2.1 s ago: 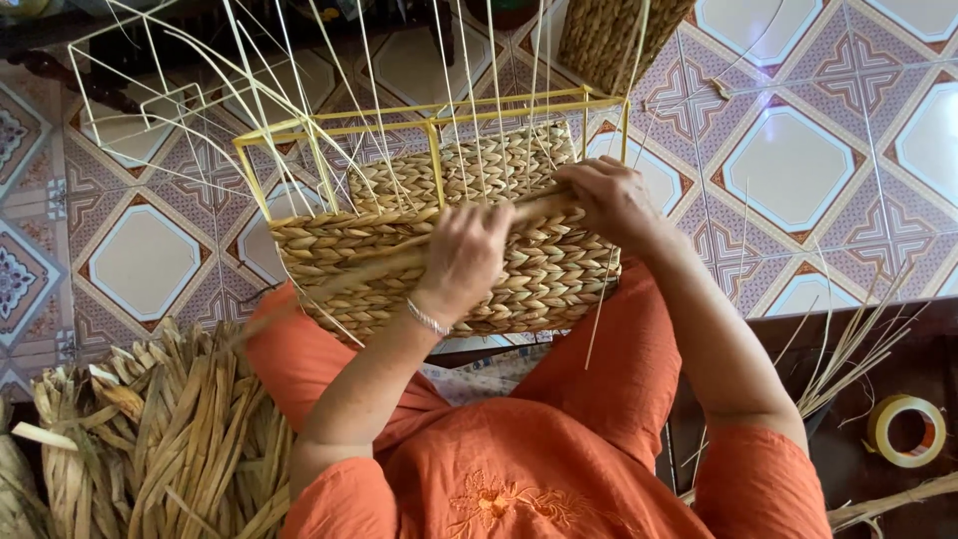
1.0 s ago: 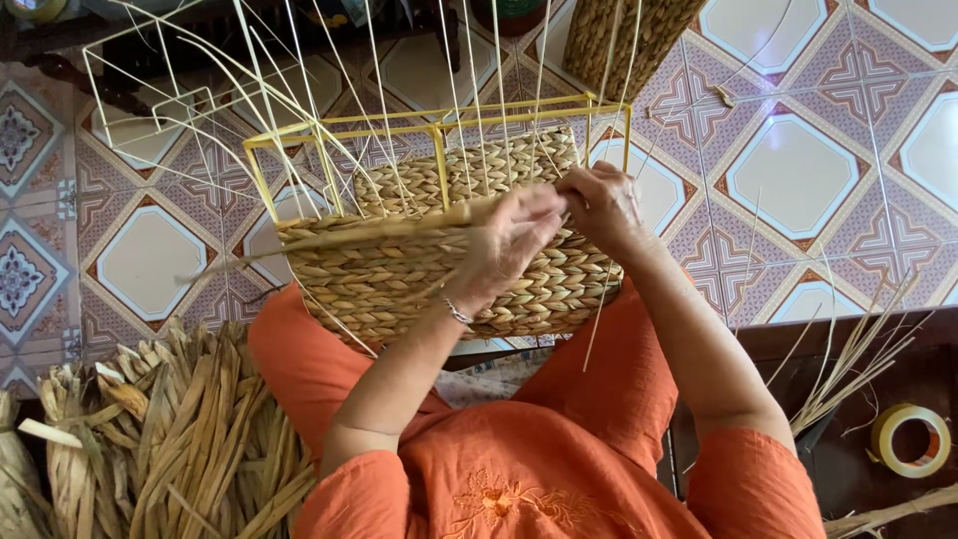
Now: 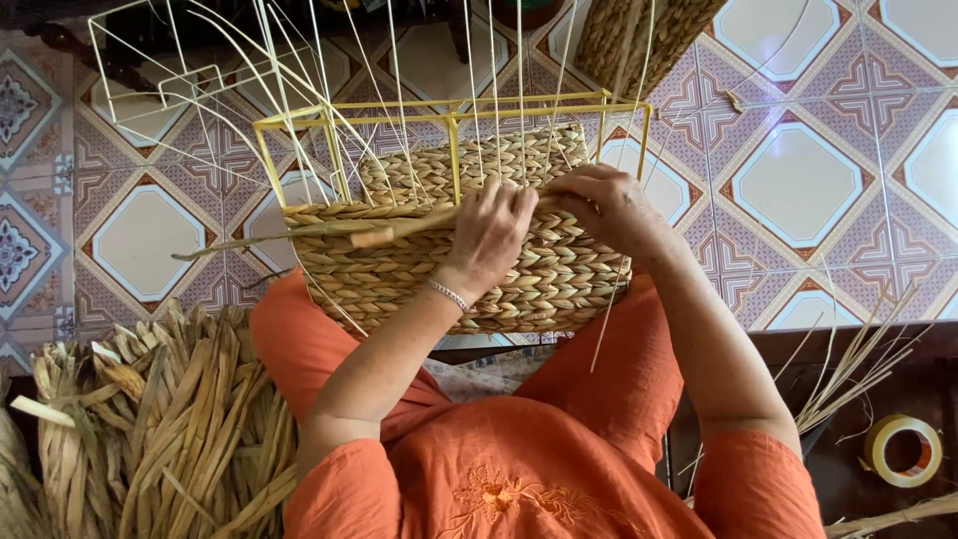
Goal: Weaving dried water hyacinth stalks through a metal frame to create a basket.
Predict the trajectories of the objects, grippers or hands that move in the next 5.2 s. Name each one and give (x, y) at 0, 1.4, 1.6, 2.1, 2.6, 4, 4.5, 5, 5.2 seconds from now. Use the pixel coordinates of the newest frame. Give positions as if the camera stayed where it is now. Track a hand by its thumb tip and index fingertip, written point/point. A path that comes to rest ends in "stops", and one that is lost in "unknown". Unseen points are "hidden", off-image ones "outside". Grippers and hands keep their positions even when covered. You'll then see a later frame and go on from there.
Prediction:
half-woven basket on yellow metal frame: (457, 229) (468, 227) (472, 224) (466, 212) (476, 215) (473, 236) stops
dried hyacinth weaving strands: (404, 228) (410, 268) (476, 257) (453, 259) (463, 260) (424, 237) (406, 137) (444, 176) (422, 221)
single dried hyacinth stalk: hidden hidden hidden (179, 486) (174, 455) (428, 203) hidden hidden hidden
left hand: (525, 204)/(524, 193) (500, 201)/(490, 198) (453, 201)/(448, 192) (185, 372)/(188, 366) (174, 348)/(171, 346) (482, 263)/(472, 259) (525, 200)/(528, 192) (499, 177)/(520, 182) (486, 214)/(523, 223)
right hand: (554, 197)/(548, 189) (558, 179)/(559, 173) (568, 182)/(573, 167) (565, 173)/(571, 166) (576, 184)/(582, 183) (558, 179)/(554, 178) (558, 197)/(557, 187) (557, 193)/(560, 184) (547, 189)/(554, 192)

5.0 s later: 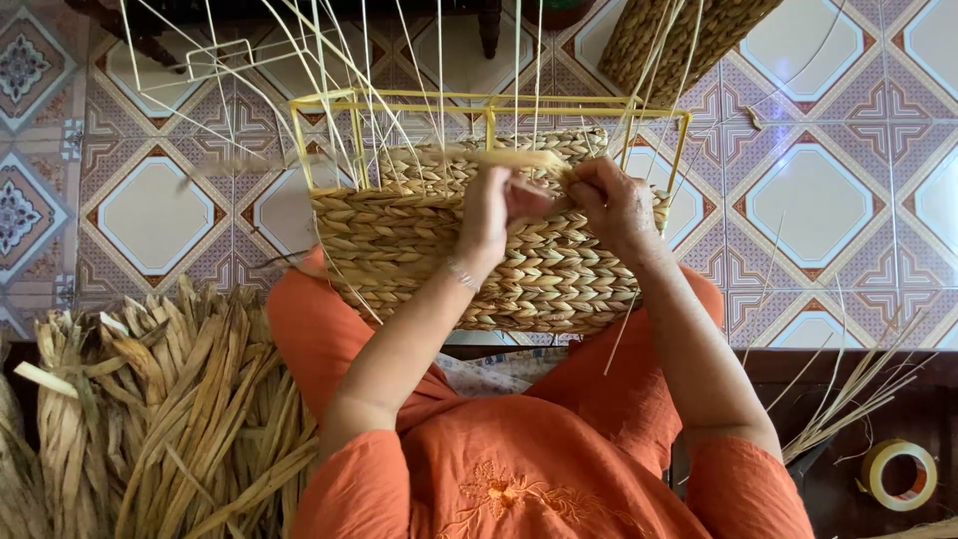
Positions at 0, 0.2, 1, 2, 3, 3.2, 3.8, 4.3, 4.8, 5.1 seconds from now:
dried hyacinth weaving strands: (464, 157) (438, 201) (415, 216) (447, 148) (418, 226) (419, 240) (406, 211) (374, 216) (433, 112) (360, 139)
left hand: (520, 163)/(539, 170) (506, 197)/(541, 209) (513, 235)/(492, 212) (533, 171)/(533, 169) (495, 213)/(494, 175) (491, 212)/(491, 206) (492, 253)/(480, 225) (441, 190)/(449, 180) (519, 166)/(514, 152) (490, 172)/(503, 178)
right hand: (575, 185)/(577, 176) (564, 181)/(570, 184) (563, 171)/(573, 160) (554, 189)/(552, 185) (537, 190)/(541, 190) (536, 180)/(542, 187) (535, 180)/(545, 164) (520, 192)/(515, 181) (538, 189)/(538, 183) (541, 180)/(538, 179)

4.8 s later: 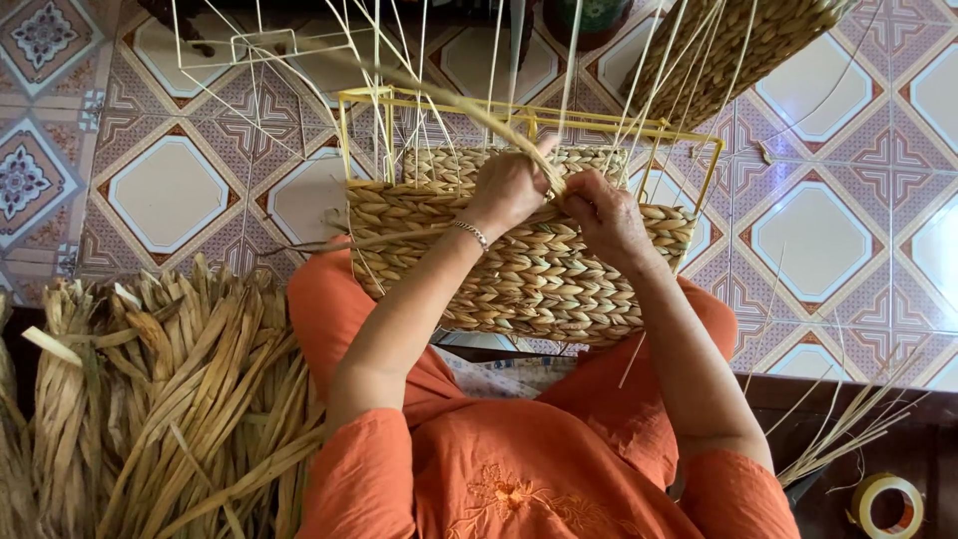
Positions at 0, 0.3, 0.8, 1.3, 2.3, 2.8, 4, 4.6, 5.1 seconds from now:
half-woven basket on yellow metal frame: (521, 225) (528, 226) (531, 231) (539, 224) (539, 224) (531, 227) (522, 232) (549, 232) (550, 226)
dried hyacinth weaving strands: (472, 112) (400, 132) (483, 213) (451, 211) (496, 223) (498, 228) (478, 204) (421, 198) (428, 231)
left hand: (550, 174)/(545, 160) (524, 176)/(537, 183) (491, 201)/(484, 197) (509, 260)/(499, 235) (531, 176)/(539, 168) (515, 183)/(515, 171) (451, 175)/(459, 176) (349, 178)/(378, 186) (452, 240)/(446, 240)
right hand: (569, 197)/(569, 191) (572, 188)/(569, 188) (562, 194)/(563, 196) (560, 182)/(558, 184) (540, 188)/(545, 193) (560, 185)/(570, 144) (709, 204)/(705, 201) (710, 206)/(711, 212) (539, 201)/(533, 183)

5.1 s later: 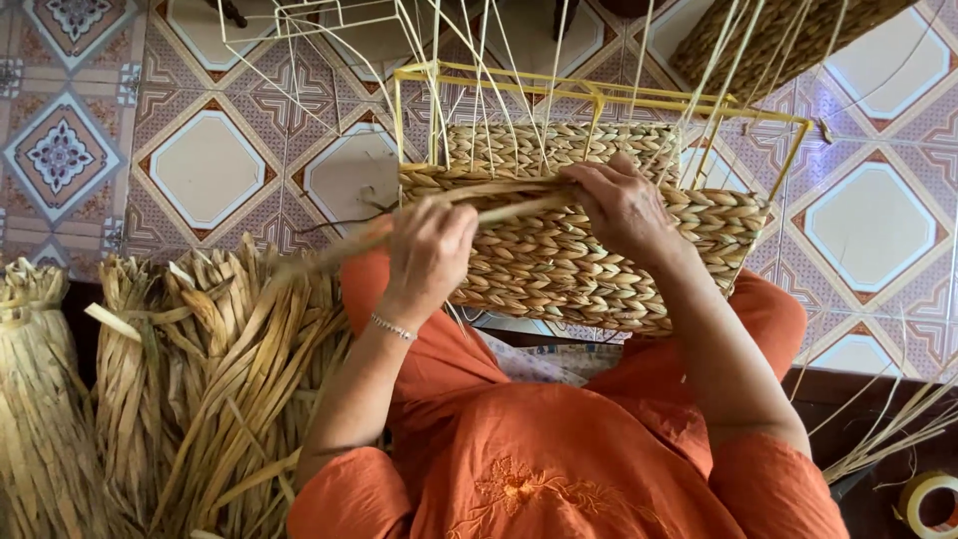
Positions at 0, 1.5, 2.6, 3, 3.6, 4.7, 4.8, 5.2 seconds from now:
dried hyacinth weaving strands: (457, 217) (499, 194) (518, 83) (453, 164) (482, 196) (463, 98) (459, 88) (469, 230)
left hand: (480, 226)/(474, 226) (499, 197)/(493, 190) (532, 157)/(537, 143) (497, 180)/(527, 197) (473, 197)/(466, 192) (521, 159)/(521, 143) (506, 156)/(500, 156) (495, 201)/(492, 167)
right hand: (573, 186)/(567, 168) (571, 172)/(576, 175) (555, 187)/(557, 179) (549, 172)/(548, 169) (540, 173)/(548, 172) (541, 182)/(542, 169) (539, 179)/(540, 167) (529, 177)/(529, 184)

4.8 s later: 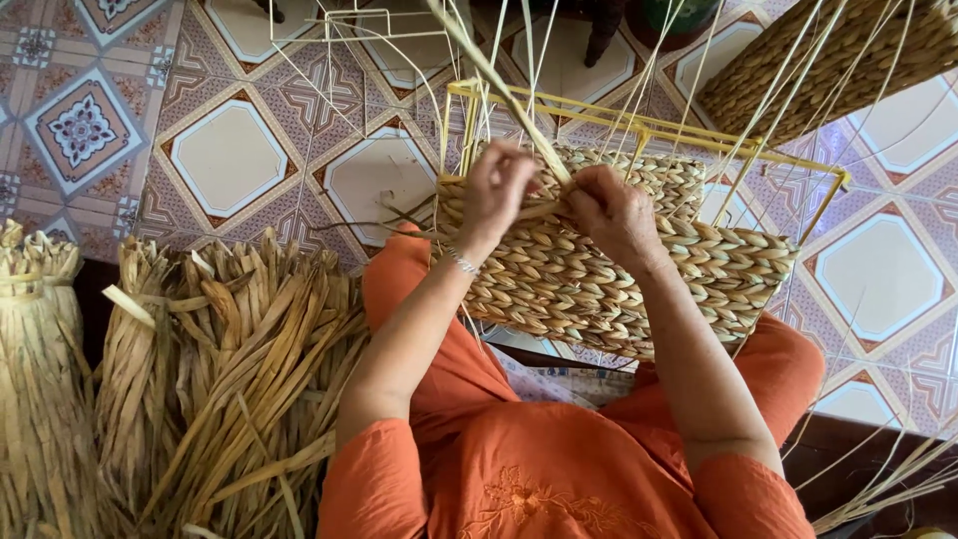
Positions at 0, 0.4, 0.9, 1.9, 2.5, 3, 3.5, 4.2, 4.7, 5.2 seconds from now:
half-woven basket on yellow metal frame: (620, 235) (622, 234) (623, 232) (618, 236) (625, 238) (621, 238) (617, 240) (622, 241) (622, 226) (598, 241)
dried hyacinth weaving strands: (506, 97) (499, 237) (507, 202) (510, 121) (498, 190) (491, 183) (495, 183) (489, 193) (487, 201) (480, 204)
left hand: (543, 168)/(537, 167) (531, 211)/(532, 178) (506, 217)/(498, 196) (535, 155)/(531, 157) (498, 189)/(488, 169) (473, 175)/(458, 176) (467, 170)/(455, 174) (465, 187)/(456, 186) (447, 204)/(432, 203) (247, 268)/(249, 272)
right hand: (573, 194)/(576, 183) (562, 191)/(561, 198) (564, 178)/(588, 154) (559, 188)/(559, 178) (537, 190)/(541, 188) (765, 242)/(770, 231) (781, 266)/(777, 257) (762, 232)/(778, 226) (563, 177)/(563, 174) (567, 189)/(567, 180)

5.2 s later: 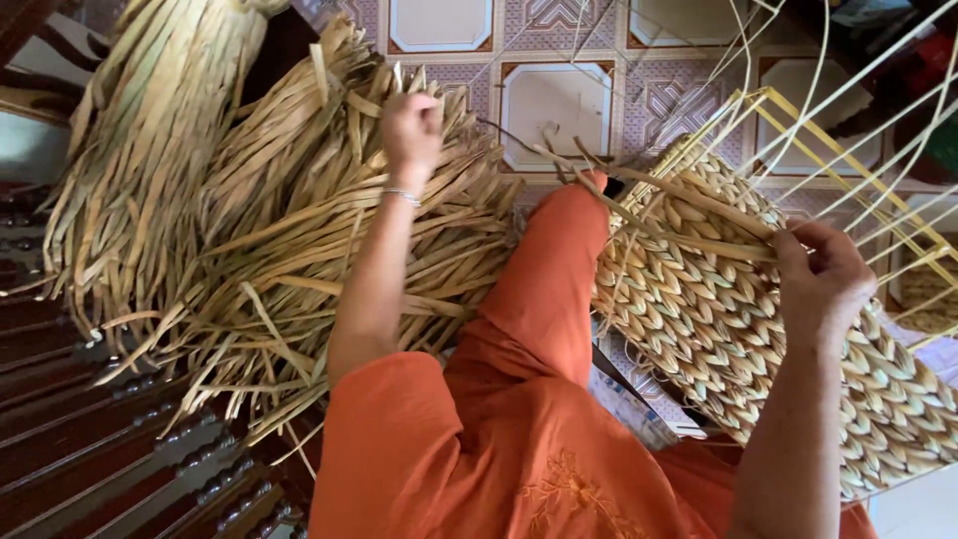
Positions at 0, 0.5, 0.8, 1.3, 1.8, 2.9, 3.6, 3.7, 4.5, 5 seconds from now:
half-woven basket on yellow metal frame: (771, 307) (762, 305) (770, 309) (830, 312) (834, 323) (820, 330) (839, 336) (835, 335) (847, 334) (846, 343)
dried hyacinth weaving strands: (681, 198) (675, 196) (677, 202) (670, 178) (694, 187) (781, 111) (713, 192) (707, 192) (696, 186) (738, 153)
single dried hyacinth stalk: hidden (383, 134) (385, 166) (634, 149) (641, 151) hidden hidden hidden hidden hidden
left hand: (435, 105)/(437, 111) (439, 156)/(432, 151) (447, 141)/(452, 136) (756, 223)/(761, 213) (767, 235)/(773, 234) (746, 199)/(747, 204) (718, 204)/(727, 174) (699, 195)/(704, 181) (697, 171)/(692, 173) (761, 205)/(786, 192)
right hand: (782, 242)/(790, 234) (782, 241)/(786, 235) (782, 246)/(788, 240) (787, 254)/(796, 254) (796, 243)/(807, 244) (789, 238)/(792, 230) (767, 229)/(771, 225) (774, 220)/(774, 226) (758, 225)/(755, 213) (773, 225)/(771, 220)

